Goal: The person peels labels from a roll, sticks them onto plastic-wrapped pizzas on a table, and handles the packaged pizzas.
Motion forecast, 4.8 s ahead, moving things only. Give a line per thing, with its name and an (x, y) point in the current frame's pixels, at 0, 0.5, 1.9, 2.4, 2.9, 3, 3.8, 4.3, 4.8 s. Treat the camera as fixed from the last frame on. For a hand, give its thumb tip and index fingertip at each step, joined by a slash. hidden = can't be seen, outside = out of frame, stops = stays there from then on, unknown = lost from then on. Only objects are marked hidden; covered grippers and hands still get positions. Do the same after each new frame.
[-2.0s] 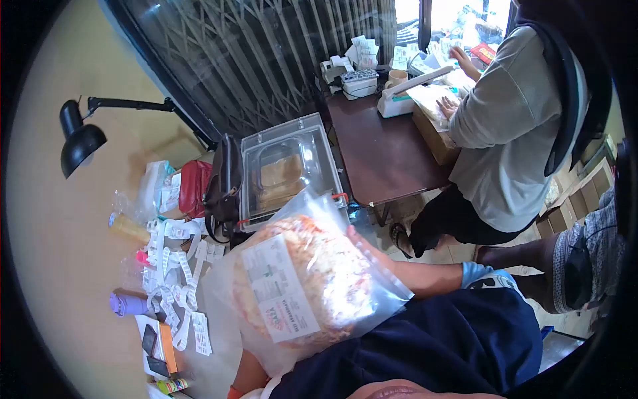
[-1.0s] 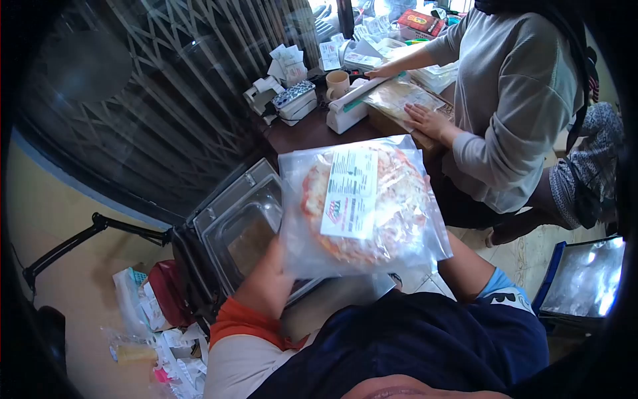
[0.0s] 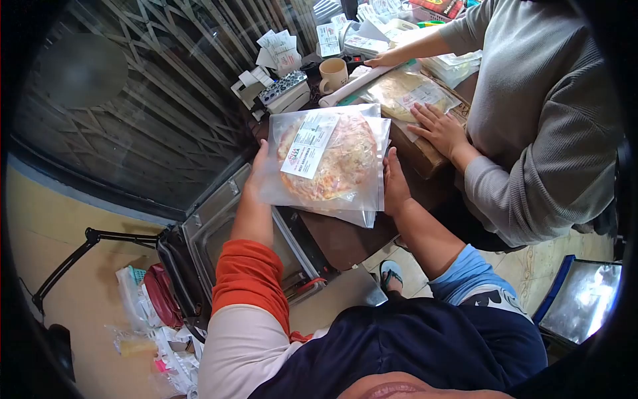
left hand: (268, 134)/(302, 136) (268, 127)/(296, 134) (202, 188)/(222, 175) (289, 385)/(296, 383) outside outside outside outside outside
right hand: (393, 148)/(364, 149) (404, 178)/(389, 167) (408, 251)/(413, 227) (373, 296)/(367, 281) outside outside outside outside outside

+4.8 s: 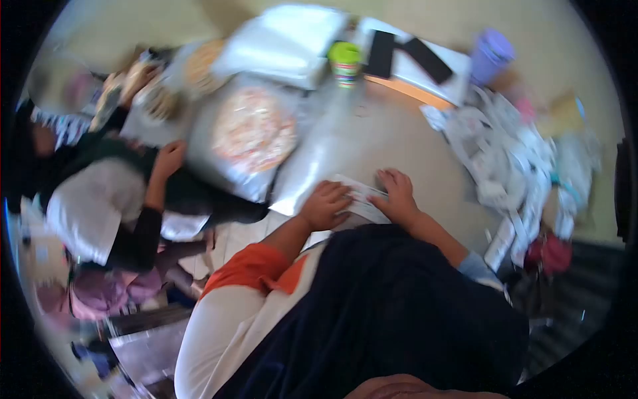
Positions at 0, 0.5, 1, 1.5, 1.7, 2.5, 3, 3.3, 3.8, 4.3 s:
long white sticker strip: hidden (505, 174) (477, 150) (432, 193) (394, 197) (409, 211) (447, 215) (427, 206) (422, 206) (408, 201)
printed pizza label: hidden hidden hidden hidden hidden hidden hidden (370, 200) (359, 160) (216, 193)
left hand: (346, 214)/(352, 200) (351, 214)/(356, 199) (350, 216)/(355, 196) (360, 215)/(364, 198) (368, 228)/(372, 217) (365, 233)/(366, 226) (360, 201)/(357, 196) (350, 203)/(361, 172) (327, 174)/(329, 151) (215, 220)/(200, 217)
right hand: (371, 198)/(380, 171) (461, 163)/(470, 154) (455, 193)/(450, 187) (409, 232)/(396, 208) (391, 223)/(387, 191) (394, 219)/(388, 232) (422, 224)/(426, 213) (397, 226)/(399, 218) (399, 223)/(400, 216) (384, 216)/(384, 207)

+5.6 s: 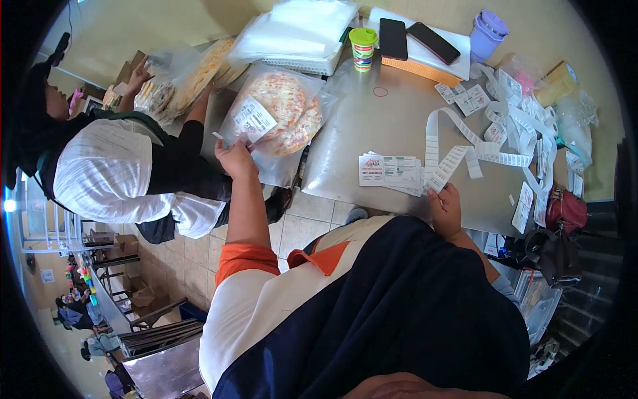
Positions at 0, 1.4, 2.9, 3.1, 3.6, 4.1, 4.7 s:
long white sticker strip: (447, 166) (429, 155) (456, 172) (457, 174) (461, 169) (466, 178) (465, 182)
printed pizza label: (253, 120) (261, 119) (250, 122) (255, 114) (306, 83) (379, 116) (390, 112)
pizza in clear plastic bag: (271, 105) (278, 102) (273, 104) (275, 102) (312, 123) (403, 115) (403, 116)
left hand: (243, 139)/(220, 139) (384, 173)/(368, 169) (245, 135)/(247, 133) (240, 123)/(245, 121) (291, 59)/(300, 65) (373, 122)/(375, 124) (382, 121)/(385, 123)
right hand: (431, 193)/(429, 185) (416, 186)/(414, 184) (422, 190)/(422, 186) (420, 190)/(422, 185) (428, 190)/(429, 186) (441, 203)/(442, 198) (438, 207)/(439, 204)

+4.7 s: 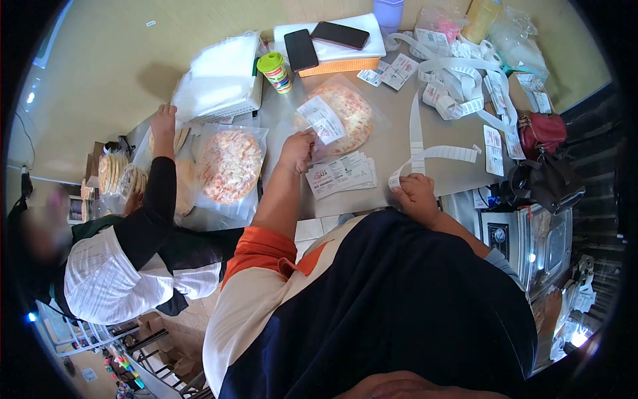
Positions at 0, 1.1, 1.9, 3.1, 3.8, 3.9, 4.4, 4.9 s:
long white sticker strip: (415, 157) (398, 162) (392, 160) (389, 154) (388, 141) (388, 142) (416, 146) (399, 149)
printed pizza label: hidden hidden (212, 232) (220, 176) (283, 136) (293, 130) (347, 103) (346, 103)
pizza in clear plastic bag: (229, 166) (229, 166) (229, 166) (222, 170) (216, 181) (240, 172) (332, 116) (331, 118)
left hand: (315, 132)/(320, 133) (326, 179)/(316, 161) (219, 246)/(220, 242) (213, 187)/(219, 190) (182, 131)/(189, 131) (192, 113)/(201, 114) (294, 124)/(287, 124) (393, 176)/(388, 163)
right hand: (396, 192)/(397, 188) (385, 194)/(386, 189) (376, 190)/(375, 183) (372, 193)/(369, 186) (380, 182)/(384, 181) (390, 176)/(396, 179) (421, 168)/(415, 173) (404, 162)/(398, 172)

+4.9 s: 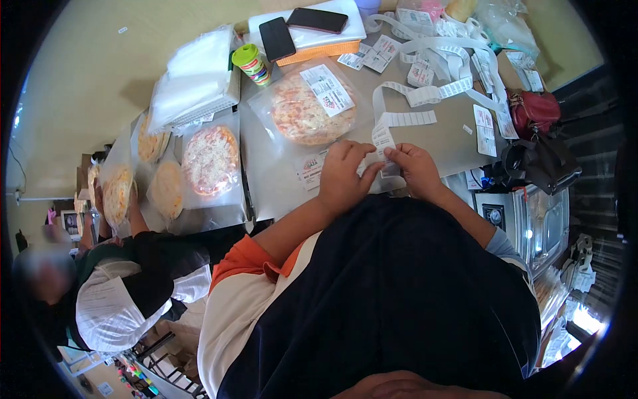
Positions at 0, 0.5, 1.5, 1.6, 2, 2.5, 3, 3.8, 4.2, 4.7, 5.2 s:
long white sticker strip: (383, 135) (373, 139) (379, 141) (380, 141) (382, 141) (377, 140) (359, 154) (352, 164) (355, 155) (366, 154) (374, 148)
printed pizza label: hidden hidden hidden hidden (336, 160) (331, 159) (364, 182) (222, 212) (208, 175) (202, 167) (259, 124)
pizza in clear plastic bag: (210, 161) (210, 161) (210, 161) (210, 161) (210, 161) (210, 161) (210, 161) (210, 161) (212, 158) (207, 160) (245, 131)
left hand: (377, 164)/(372, 150) (370, 170)/(371, 164) (336, 170)/(325, 171) (335, 170)/(323, 170) (321, 180)/(315, 168) (310, 181)/(310, 170) (335, 189)/(326, 176) (227, 226)/(229, 224) (204, 191)/(207, 191) (195, 179)/(200, 179) (163, 108)/(172, 103)
right hand: (389, 148)/(384, 158) (378, 153)/(382, 169) (387, 158)/(384, 170) (389, 157)/(385, 170) (390, 161)/(388, 173) (383, 158)/(377, 166) (357, 179)/(348, 171) (347, 164)/(340, 167) (353, 164)/(345, 167) (367, 162)/(359, 163) (377, 162)/(369, 163)

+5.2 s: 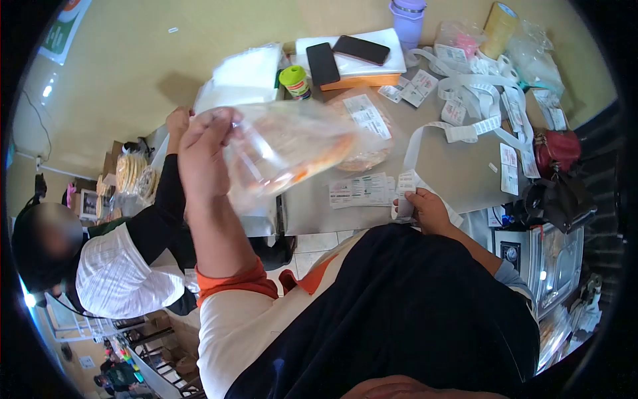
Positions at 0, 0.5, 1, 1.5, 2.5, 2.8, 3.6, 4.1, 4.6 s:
long white sticker strip: (407, 180) (418, 183) (415, 179) (402, 181) (409, 178) (410, 178) (403, 170) (421, 121) (405, 124)
printed pizza label: (300, 144) (368, 113) stops
pizza in clear plastic bag: (294, 150) (347, 128) stops
printed pizza label: hidden hidden hidden hidden hidden hidden (364, 192) (294, 226) (244, 248)
left hand: (223, 115)/(232, 113) (330, 147)/(320, 137) (402, 215)/(405, 205) (390, 216)/(392, 206) (356, 195)/(353, 196) (357, 200)/(346, 197) (344, 213)/(346, 205) (323, 263)/(327, 262) (242, 255)/(246, 255)
right hand: (408, 193)/(400, 193) (422, 193)/(415, 195) (415, 185)/(406, 188) (409, 185)/(400, 186) (388, 199)/(391, 198) (385, 202)/(387, 201) (389, 191)/(392, 187) (440, 80)/(441, 80) (369, 187)/(370, 164)

